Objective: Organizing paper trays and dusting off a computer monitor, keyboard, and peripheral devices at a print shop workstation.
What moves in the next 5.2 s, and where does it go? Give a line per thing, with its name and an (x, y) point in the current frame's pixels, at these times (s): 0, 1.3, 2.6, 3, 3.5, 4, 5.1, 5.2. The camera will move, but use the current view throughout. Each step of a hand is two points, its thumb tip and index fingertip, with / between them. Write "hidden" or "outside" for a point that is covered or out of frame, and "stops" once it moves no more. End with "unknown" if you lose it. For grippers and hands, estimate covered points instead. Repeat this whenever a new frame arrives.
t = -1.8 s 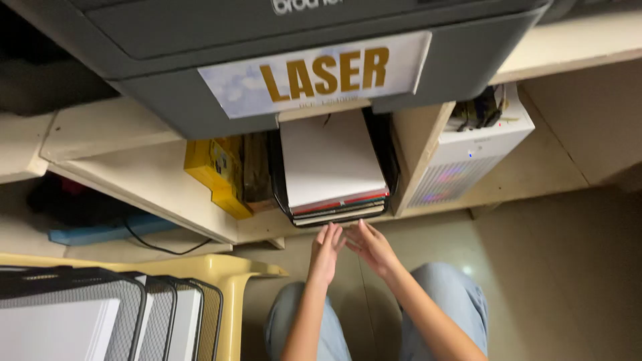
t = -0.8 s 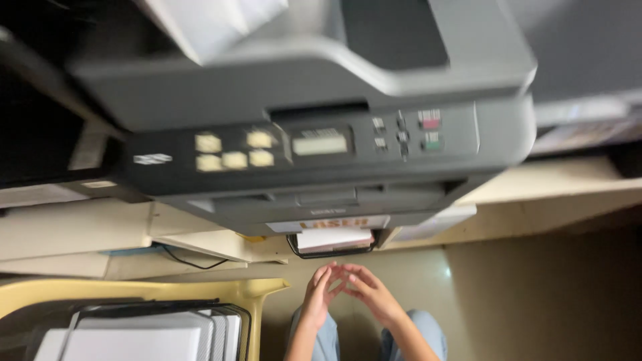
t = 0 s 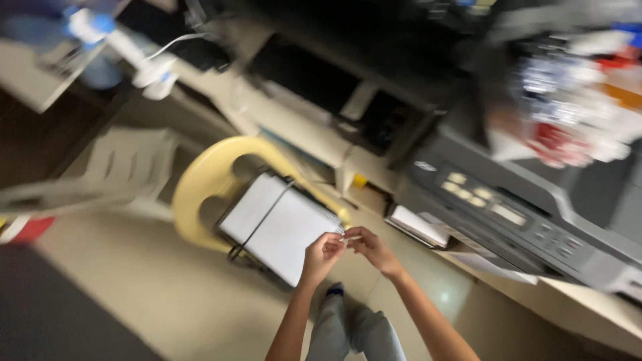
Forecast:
black mesh tiered paper tray with white paper: (281, 229) (281, 229) (311, 237) (315, 242) (320, 246) (319, 247) (334, 267) (338, 270)
left hand: (343, 248)/(341, 239) (285, 249)/(283, 246) (267, 266)/(276, 261) (268, 269)/(279, 268) (271, 268)/(284, 273) (271, 269)/(283, 272) (279, 262)/(287, 271) (284, 261)/(291, 271)
right hand: (353, 243)/(347, 234) (307, 201)/(313, 179) (330, 194)/(334, 194) (334, 197)/(336, 206) (340, 201)/(343, 212) (342, 202)/(345, 213) (382, 246)/(379, 258) (389, 252)/(385, 264)

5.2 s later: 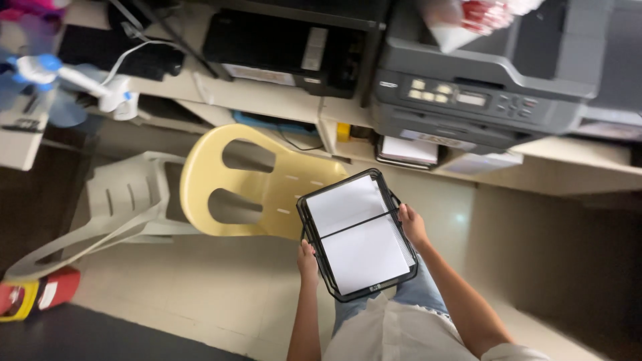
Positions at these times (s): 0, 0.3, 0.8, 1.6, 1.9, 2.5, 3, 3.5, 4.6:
black mesh tiered paper tray with white paper: (357, 235) (387, 239) (453, 262) (518, 240) (528, 209) (585, 209) (599, 205) (575, 200) (574, 190)
left hand: (304, 240)/(312, 248) (331, 229)/(337, 242) (401, 229)/(402, 241) (469, 196)/(466, 208) (480, 170)/(476, 182) (525, 187)/(527, 198) (546, 190)/(547, 202) (529, 180)/(529, 191) (535, 162)/(527, 172)
right hand: (402, 204)/(401, 217) (442, 221)/(436, 234) (518, 270)/(506, 281) (591, 253)/(574, 259) (602, 221)/(587, 228) outside/(640, 211) outside (629, 190)/(619, 201) (623, 172)/(614, 182)

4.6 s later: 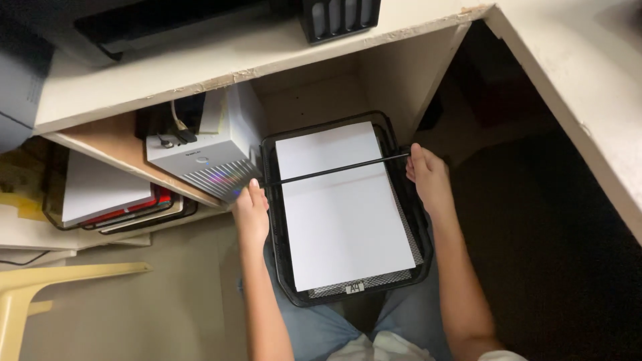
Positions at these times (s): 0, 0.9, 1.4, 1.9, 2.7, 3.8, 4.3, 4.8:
black mesh tiered paper tray with white paper: (344, 208) (347, 211) (345, 206) (347, 202) (350, 200) (342, 190) (341, 188) (335, 181)
left hand: (254, 180)/(264, 198) (261, 189)/(271, 201) (271, 214)/(265, 198) (280, 244)/(279, 225) (281, 241)/(280, 221) (277, 228)/(276, 209) (277, 225)/(277, 207) (285, 256)/(296, 242)
right hand: (415, 146)/(412, 167) (415, 153)/(411, 171) (421, 177)/(415, 169) (431, 214)/(416, 201) (437, 211)/(410, 207) (424, 193)/(398, 191) (420, 195)/(405, 185) (418, 220)/(405, 215)

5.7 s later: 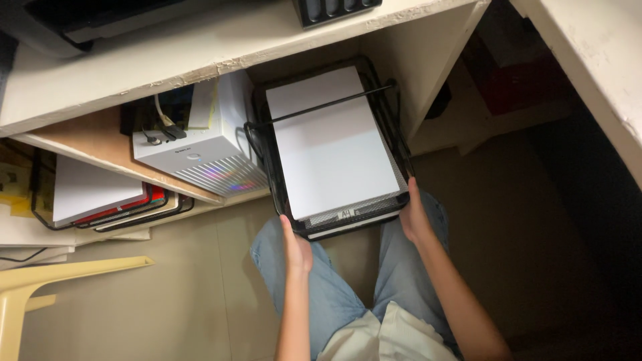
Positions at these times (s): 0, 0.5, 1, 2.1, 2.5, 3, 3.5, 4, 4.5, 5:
black mesh tiered paper tray with white paper: (331, 148) (323, 132) (324, 124) (322, 129) (323, 128) (315, 116) (323, 86) (334, 76) stops
left hand: (281, 218)/(295, 206) (274, 200)/(288, 189) (277, 193)/(288, 185) (296, 214)/(303, 215) (297, 212)/(303, 209) (293, 197)/(301, 196) (297, 165)/(310, 166) (303, 141)/(315, 144) (295, 148)/(308, 155) (308, 158)/(307, 156)
right hand: (414, 181)/(402, 174) (403, 165)/(391, 160) (403, 158)/(395, 156) (382, 192)/(385, 190) (383, 188)/(379, 186) (375, 172)/(368, 173) (376, 142)/(370, 143) (382, 122)/(368, 126) (387, 119)/(372, 125) (387, 135)/(376, 139)

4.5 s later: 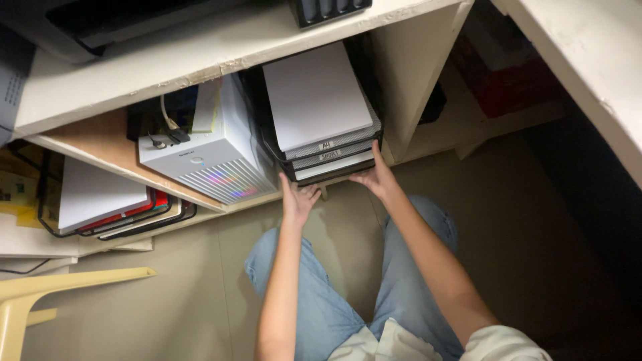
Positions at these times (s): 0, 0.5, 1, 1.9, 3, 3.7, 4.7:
black mesh tiered paper tray with white paper: (317, 104) (314, 107) (315, 113) (87, 96) stops
left hand: (280, 176)/(294, 181) (294, 187)/(294, 183) (297, 189)/(297, 184) (339, 193)/(346, 183) (200, 218)/(203, 191) unknown
right hand: (377, 142)/(362, 148) (378, 159)/(366, 163) (380, 165)/(375, 160) (354, 196)/(353, 171) (181, 213)/(184, 156) unknown

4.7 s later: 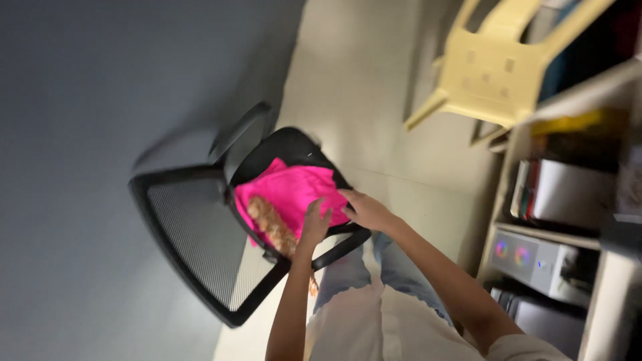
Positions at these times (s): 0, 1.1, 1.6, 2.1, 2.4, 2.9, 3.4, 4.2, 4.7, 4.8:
fluffy orange duster: (280, 235) (273, 174) (390, 168) (490, 205) (518, 212) (585, 204) (603, 162) outside outside outside
left hand: (331, 209)/(323, 197) (291, 190)/(284, 181) (390, 205)/(391, 193) (468, 227)/(481, 225) (492, 221)/(502, 223) (542, 189)/(552, 191) (550, 170)/(560, 164) (639, 196)/outside outside outside
right hand: (342, 210)/(339, 190) (289, 205)/(294, 180) (381, 215)/(396, 206) (460, 237)/(470, 238) (481, 233)/(497, 239) (533, 206)/(527, 209) (553, 189)/(565, 190) (622, 213)/outside outside outside

